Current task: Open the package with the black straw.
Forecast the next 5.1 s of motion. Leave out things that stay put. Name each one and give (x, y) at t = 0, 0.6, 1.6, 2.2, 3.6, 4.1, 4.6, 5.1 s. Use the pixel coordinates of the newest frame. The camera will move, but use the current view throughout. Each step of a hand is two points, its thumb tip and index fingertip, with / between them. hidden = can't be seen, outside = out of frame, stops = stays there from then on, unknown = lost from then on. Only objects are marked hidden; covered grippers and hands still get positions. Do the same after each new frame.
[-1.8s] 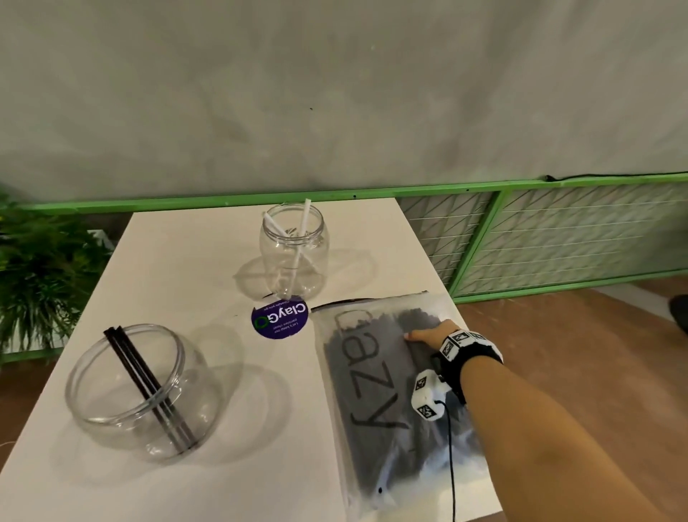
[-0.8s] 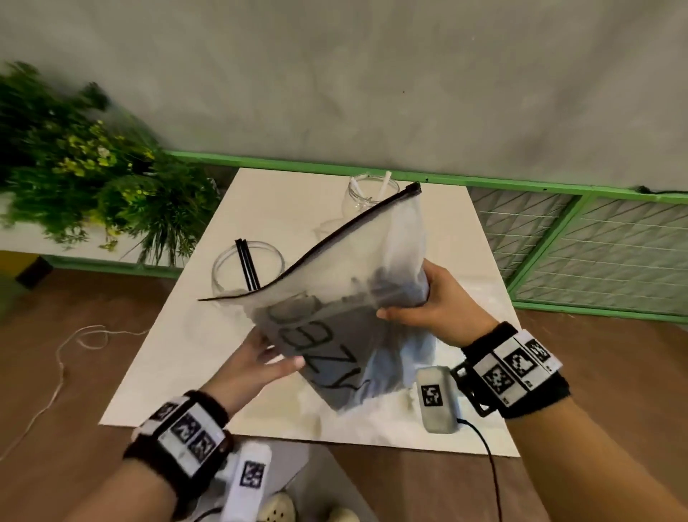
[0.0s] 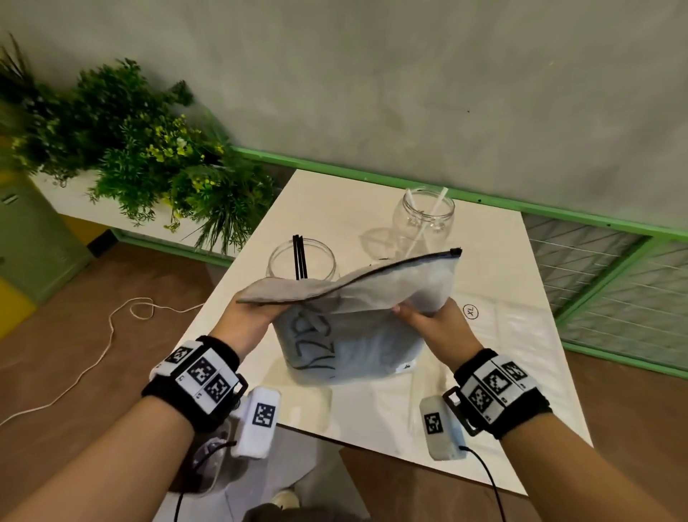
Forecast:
frosted zip bag: (353, 321) (357, 312) (357, 327) (376, 326) (377, 312) (367, 314) (375, 318) (372, 323)
left hand: (293, 299)/(295, 285) (263, 250)/(269, 260) (340, 290)/(334, 250) (365, 270)/(360, 268) (328, 227)/(325, 227) (281, 235)/(279, 221) (369, 263)/(358, 258) (361, 275)/(368, 236)
right hand: (394, 308)/(394, 300) (427, 265)/(420, 273) (397, 304)/(394, 304) (427, 285)/(423, 296) (491, 250)/(495, 248) (479, 242)/(483, 243) (483, 246)/(485, 248) (422, 269)/(411, 256)

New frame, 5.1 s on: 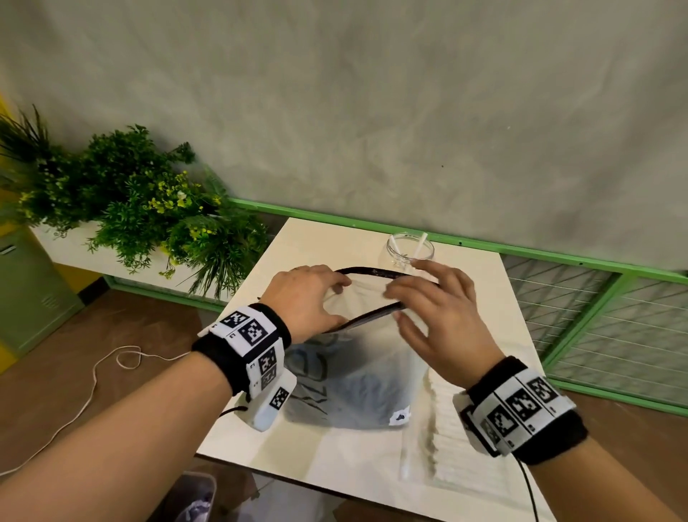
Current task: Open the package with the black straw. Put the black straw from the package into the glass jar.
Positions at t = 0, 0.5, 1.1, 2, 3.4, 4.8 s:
frosted zip bag: (357, 361) (354, 372) (347, 376) (348, 391) (330, 401) (326, 391)
bundle of black straws: hidden (341, 325) (340, 330) (354, 352) (337, 365) (341, 346)
left hand: (346, 315)/(352, 279) (341, 330)/(338, 270) (343, 334)/(333, 278) (341, 367)/(332, 344) (275, 338)/(305, 343) (297, 361)/(295, 346)
right hand: (398, 308)/(389, 297) (408, 331)/(374, 329) (414, 371)/(386, 364) (404, 349)/(372, 320) (347, 369)/(347, 349) (373, 359)/(370, 327)

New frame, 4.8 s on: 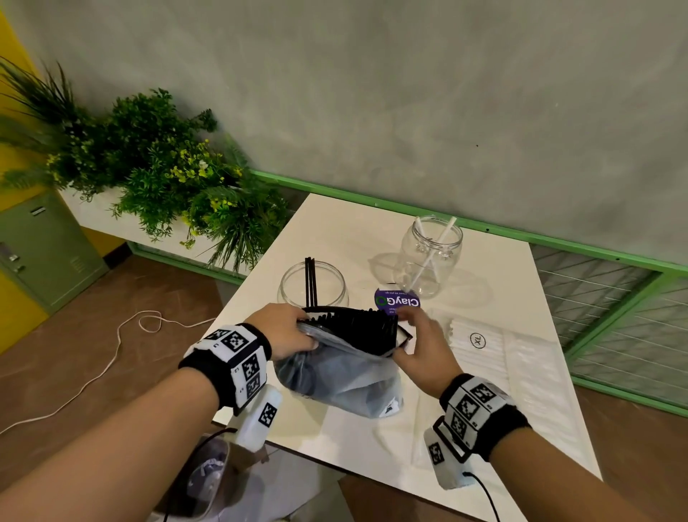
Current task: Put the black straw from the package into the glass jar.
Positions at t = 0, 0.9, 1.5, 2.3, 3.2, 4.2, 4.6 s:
bundle of black straws: (361, 329) (364, 331) (345, 326) (357, 334) (349, 341) (371, 322) (372, 327)
left hand: (316, 342)/(315, 327) (328, 344)/(323, 325) (328, 327)/(332, 330) (301, 344)/(321, 313) (308, 359)/(323, 333) (301, 346)/(324, 340) (310, 349)/(332, 342)
right hand: (394, 346)/(392, 312) (366, 338)/(376, 313) (344, 334)/(341, 315) (346, 337)/(346, 301) (345, 329)/(346, 318) (379, 356)/(390, 346) (386, 361)/(395, 353)

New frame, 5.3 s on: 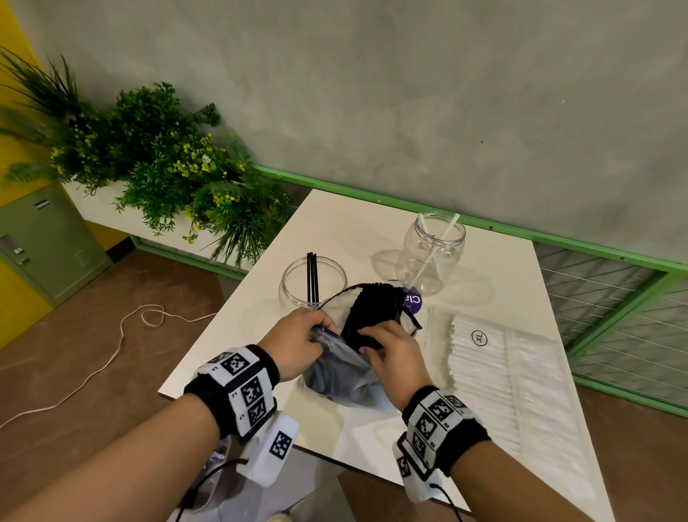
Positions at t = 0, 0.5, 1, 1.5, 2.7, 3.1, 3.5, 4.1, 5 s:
frosted zip bag: (344, 369) (355, 370) (354, 372) (347, 371) (352, 368) (352, 377) (350, 382) (358, 378) (352, 359)
bundle of black straws: (372, 310) (361, 329) (372, 315) (370, 303) (361, 312) (363, 319) (361, 318) (362, 319) (359, 312)
left hand: (314, 344)/(334, 334) (312, 341)/(332, 330) (311, 341)/(330, 329) (313, 343)/(331, 331) (341, 343)/(322, 344) (335, 343)/(336, 320) (332, 352)/(345, 302) (333, 348)/(340, 303) (318, 330)/(323, 298)
right hand: (368, 348)/(359, 332) (348, 312)/(332, 296) (383, 350)/(384, 338) (353, 339)/(348, 330) (372, 378)/(368, 361) (367, 357)/(372, 332) (354, 362)/(359, 334) (376, 341)/(381, 323) (395, 308)/(402, 290)

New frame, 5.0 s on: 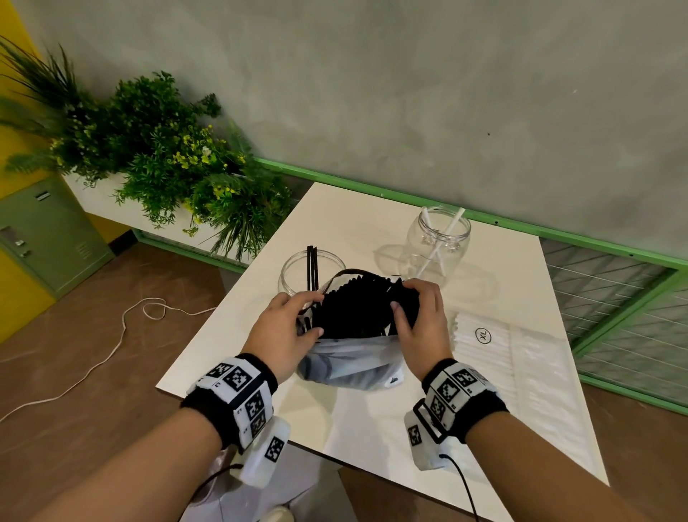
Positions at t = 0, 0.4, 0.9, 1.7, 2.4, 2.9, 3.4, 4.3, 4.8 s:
frosted zip bag: (353, 357) (353, 363) (346, 370) (349, 364) (340, 365) (333, 370) (330, 378) (348, 362) (326, 370)
bundle of black straws: (360, 309) (360, 310) (361, 307) (360, 312) (360, 310) (366, 309) (361, 306) (361, 309) (369, 295)
left hand: (318, 327)/(323, 294) (316, 324)/(319, 296) (341, 332)/(331, 296) (330, 318)/(331, 301) (320, 320)/(321, 303) (324, 324)/(324, 307) (321, 337)/(330, 310) (320, 324)/(317, 318) (324, 322)/(320, 314)
right hand: (398, 304)/(405, 286) (394, 312)/(404, 285) (349, 350)/(362, 312) (380, 321)/(382, 284) (370, 335)/(368, 310) (349, 346)/(356, 322) (333, 349)/(338, 322) (386, 304)/(404, 248) (335, 336)/(333, 296)

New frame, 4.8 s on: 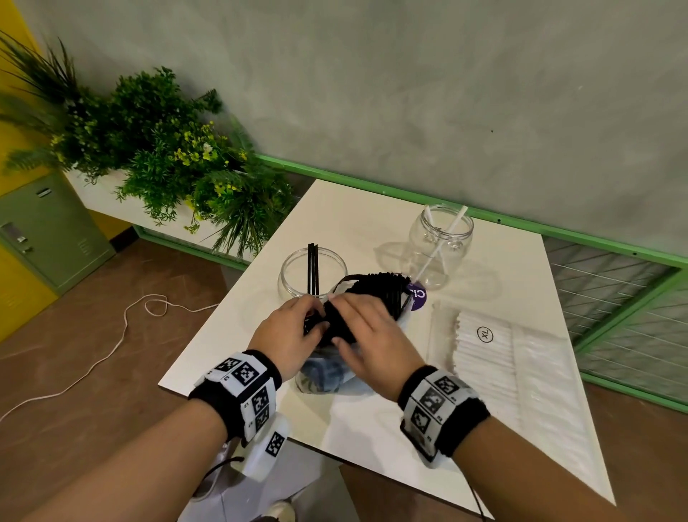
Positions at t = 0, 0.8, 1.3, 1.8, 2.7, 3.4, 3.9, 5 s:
frosted zip bag: (328, 369) (353, 355) (338, 358) (337, 365) (347, 376) (356, 373) (358, 372) (343, 378)
bundle of black straws: (371, 295) (366, 302) (371, 300) (367, 306) (372, 306) (376, 316) (374, 314) (375, 309)
left hand: (326, 322)/(322, 313) (323, 322)/(321, 314) (327, 322)/(327, 310) (334, 341)/(330, 319) (342, 345)/(343, 331) (344, 342)/(343, 337) (344, 344)/(342, 336) (342, 352)/(342, 319)
right hand: (337, 336)/(335, 295) (378, 298)/(393, 266) (340, 377)/(344, 327) (350, 365)/(354, 357) (343, 356)/(354, 330) (387, 309)/(415, 277) (398, 308)/(403, 273) (352, 356)/(352, 320)

